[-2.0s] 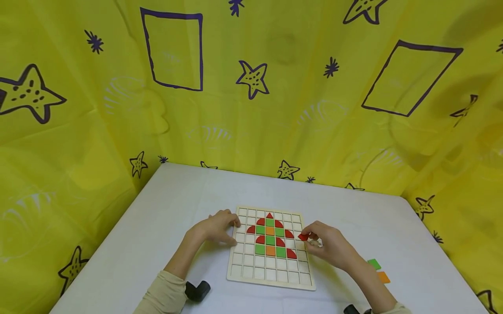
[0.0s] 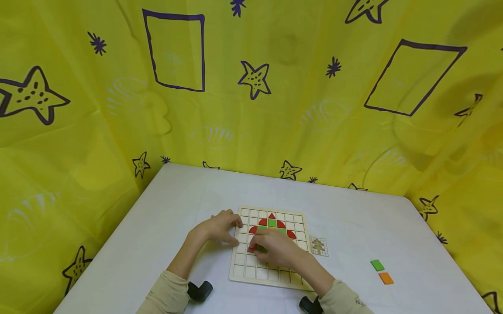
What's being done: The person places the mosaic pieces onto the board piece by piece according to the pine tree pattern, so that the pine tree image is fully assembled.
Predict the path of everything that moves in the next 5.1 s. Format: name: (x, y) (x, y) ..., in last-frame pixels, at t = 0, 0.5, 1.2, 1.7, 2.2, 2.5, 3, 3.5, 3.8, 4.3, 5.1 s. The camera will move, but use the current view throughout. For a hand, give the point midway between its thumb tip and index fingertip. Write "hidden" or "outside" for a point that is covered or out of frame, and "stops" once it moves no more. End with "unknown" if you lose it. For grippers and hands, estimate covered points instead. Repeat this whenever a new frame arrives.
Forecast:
right hand: (256, 253) (257, 255) (271, 260) (286, 263) (301, 263) (309, 263) (329, 260) (347, 260) (359, 260) (373, 263) (376, 264)

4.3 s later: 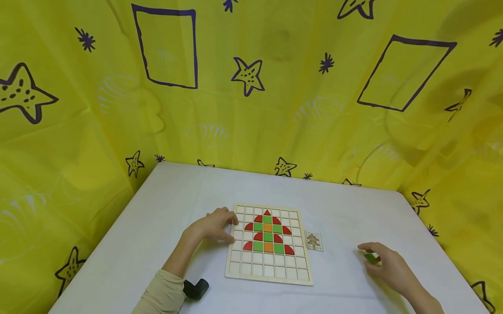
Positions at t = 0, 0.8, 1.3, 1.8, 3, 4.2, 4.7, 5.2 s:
green square mosaic piece: (371, 258) (369, 256) (360, 256) (336, 251) (281, 259) (268, 259) stops
right hand: (367, 258) (369, 258) (360, 259) (337, 254) (281, 263) (270, 260) (285, 259) (304, 256)

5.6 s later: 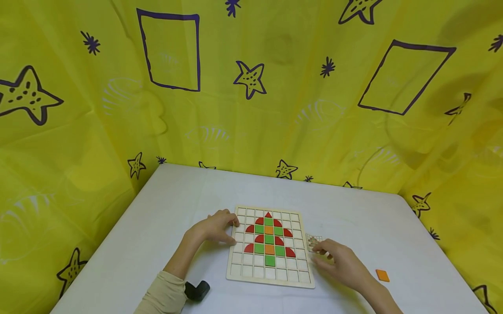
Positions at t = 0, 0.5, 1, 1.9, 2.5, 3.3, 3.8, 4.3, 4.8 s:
orange square mosaic piece: (382, 276) hidden hidden (382, 274) (379, 274) (351, 262) (327, 259) (308, 259) (293, 265)
right hand: (316, 257) (337, 257) (356, 258) (379, 276) (382, 276) (352, 267) (330, 263) (311, 263) (295, 270)

